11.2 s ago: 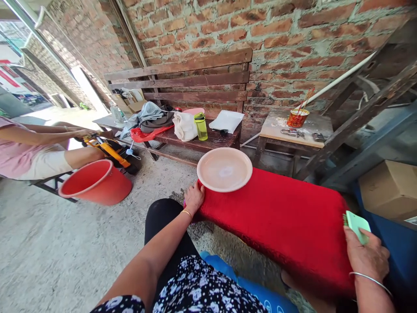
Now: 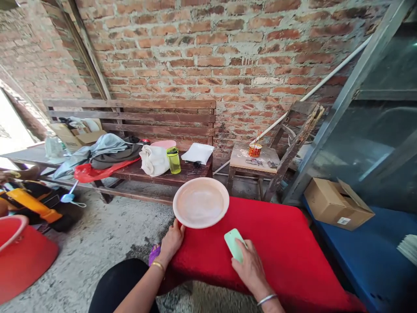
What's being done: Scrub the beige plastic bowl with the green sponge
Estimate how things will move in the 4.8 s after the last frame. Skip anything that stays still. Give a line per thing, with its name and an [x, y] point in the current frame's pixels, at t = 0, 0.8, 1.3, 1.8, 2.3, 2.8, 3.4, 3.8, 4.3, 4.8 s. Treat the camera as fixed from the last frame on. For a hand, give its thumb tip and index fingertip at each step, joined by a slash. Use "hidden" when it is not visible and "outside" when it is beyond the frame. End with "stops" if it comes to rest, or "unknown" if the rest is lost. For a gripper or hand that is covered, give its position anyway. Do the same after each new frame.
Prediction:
green scrub brush: [235, 243] [272, 241] [221, 238] [270, 228] [300, 234] [207, 251] [242, 264] [303, 271] [310, 284] [321, 286]
right hand: [240, 256]/[240, 238] [267, 250]/[268, 243] [222, 251]/[220, 240] [264, 235]/[266, 232] [291, 236]/[294, 238] [213, 266]/[210, 258] [249, 279]/[247, 268] [298, 279]/[301, 273] [313, 299]/[311, 289] [321, 291]/[321, 285]

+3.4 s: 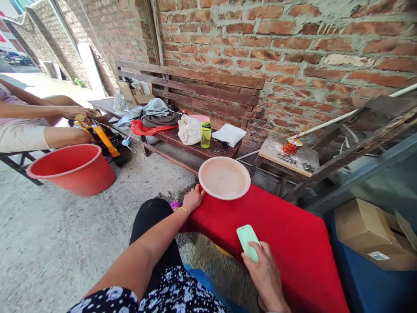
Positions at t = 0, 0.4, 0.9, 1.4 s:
green scrub brush: [248, 241] [309, 274] [312, 287] [325, 294]
right hand: [251, 254]/[252, 246] [301, 277]/[306, 275] [311, 299]/[311, 291] [323, 298]/[325, 294]

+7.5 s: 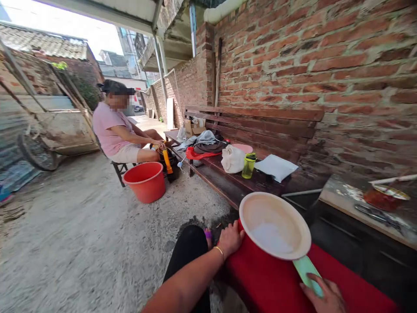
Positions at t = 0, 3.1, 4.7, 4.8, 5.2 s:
green scrub brush: [308, 273] outside hidden outside [344, 307]
right hand: [300, 272]/[305, 271] outside unknown

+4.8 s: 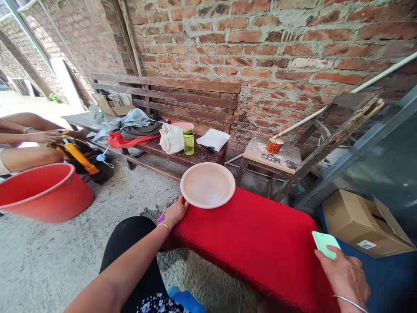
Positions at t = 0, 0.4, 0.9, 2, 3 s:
green scrub brush: [326, 244] [250, 216] [280, 216] [237, 202] hidden
right hand: [317, 245]/[320, 243] [250, 225]/[249, 219] [278, 222]/[280, 219] [236, 210]/[236, 205] unknown

